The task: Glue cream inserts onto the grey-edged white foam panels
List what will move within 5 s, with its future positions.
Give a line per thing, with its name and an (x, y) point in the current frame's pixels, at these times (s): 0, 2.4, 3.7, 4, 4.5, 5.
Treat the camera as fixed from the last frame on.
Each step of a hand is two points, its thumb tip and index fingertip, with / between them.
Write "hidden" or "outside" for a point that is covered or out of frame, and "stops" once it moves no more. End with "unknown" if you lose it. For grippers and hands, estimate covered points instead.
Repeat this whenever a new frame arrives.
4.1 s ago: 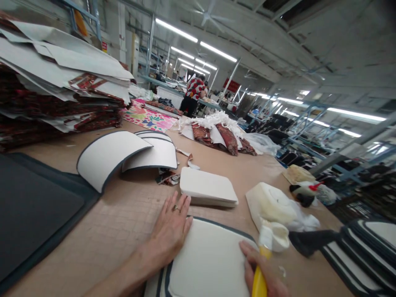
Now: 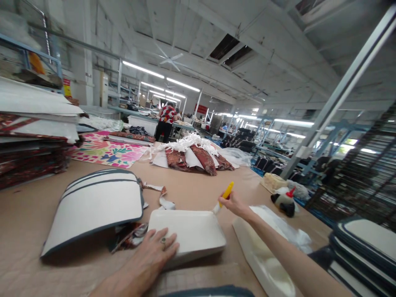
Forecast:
yellow-handled glue brush: (225, 196) outside outside hidden (293, 250) (234, 231)
left hand: (167, 261)/(179, 249) outside outside/(192, 294) outside/(194, 294) (175, 255)/(184, 222) (170, 245)/(184, 225)
right hand: (216, 195)/(219, 201) outside outside outside (280, 245)/(262, 234) (230, 244)/(220, 228)

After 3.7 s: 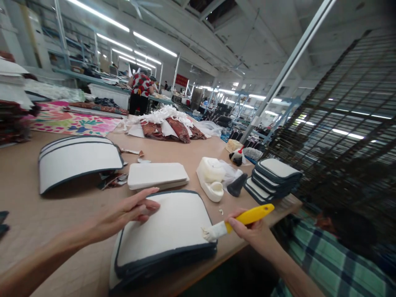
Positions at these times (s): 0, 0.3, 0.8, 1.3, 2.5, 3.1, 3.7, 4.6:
yellow-handled glue brush: (240, 220) (250, 219) (210, 163) (190, 170) (189, 169) (177, 170) (178, 171) (207, 137)
cream insert sheet: (158, 173) (158, 173) (158, 173) (161, 173) (159, 172) (156, 173) (156, 174) (166, 149)
left hand: (148, 204)/(156, 191) (148, 205)/(157, 190) (149, 186)/(155, 169) (146, 182)/(156, 171) (142, 181)/(152, 177) (142, 187)/(146, 182) (142, 183)/(148, 184) (132, 154)/(134, 148)
right hand: (228, 219)/(228, 222) (239, 215)/(238, 218) (202, 161)/(198, 160) (186, 177)/(181, 169) (184, 175)/(180, 169) (171, 178)/(168, 172) (173, 178)/(169, 173) (193, 144)/(195, 132)

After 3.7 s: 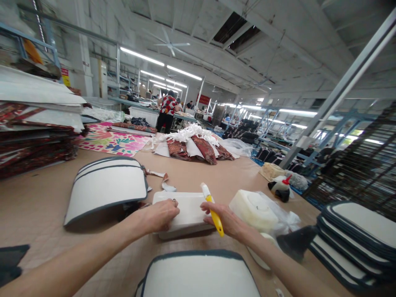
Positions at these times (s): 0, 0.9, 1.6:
yellow-handled glue brush: (213, 210) (271, 177) outside
cream insert sheet: (184, 209) (203, 189) outside
left hand: (167, 222)/(174, 223) (163, 197)/(165, 184) outside
right hand: (206, 220)/(200, 210) (245, 184)/(246, 165) outside/(293, 250)

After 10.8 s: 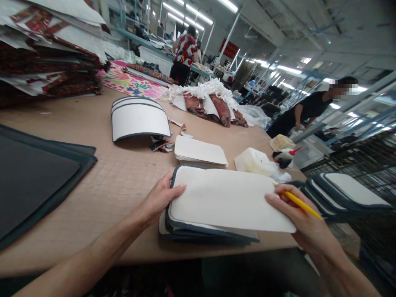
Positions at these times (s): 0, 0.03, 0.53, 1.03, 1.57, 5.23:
yellow-handled glue brush: (296, 200) (304, 203) (289, 212) (336, 187) (304, 206) hidden
cream insert sheet: (228, 199) (230, 201) (221, 207) (238, 202) (220, 204) (203, 201)
left hand: (191, 186)/(189, 172) (192, 186)/(189, 172) (186, 187)/(173, 164) (188, 198)/(199, 184) (192, 202)/(207, 187) (189, 193)/(196, 169)
right hand: (267, 195)/(276, 193) (271, 196)/(280, 194) (263, 207)/(273, 206) (282, 184)/(293, 177) (277, 201)/(285, 200) unknown

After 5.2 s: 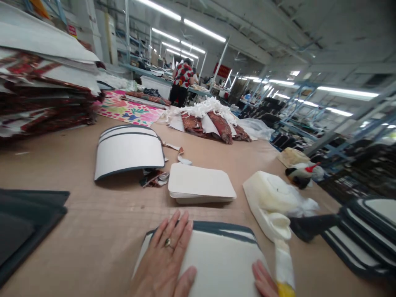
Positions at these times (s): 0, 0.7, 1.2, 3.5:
yellow-handled glue brush: hidden (262, 273) (250, 263) (331, 258)
cream insert sheet: (210, 268) (212, 259) (207, 258) outside
grey-edged white foam panel: (130, 155) (130, 155) (130, 155) (105, 185)
left hand: (189, 262)/(197, 225) (186, 246)/(199, 226) (196, 252)/(211, 228) (115, 166)/(108, 161)

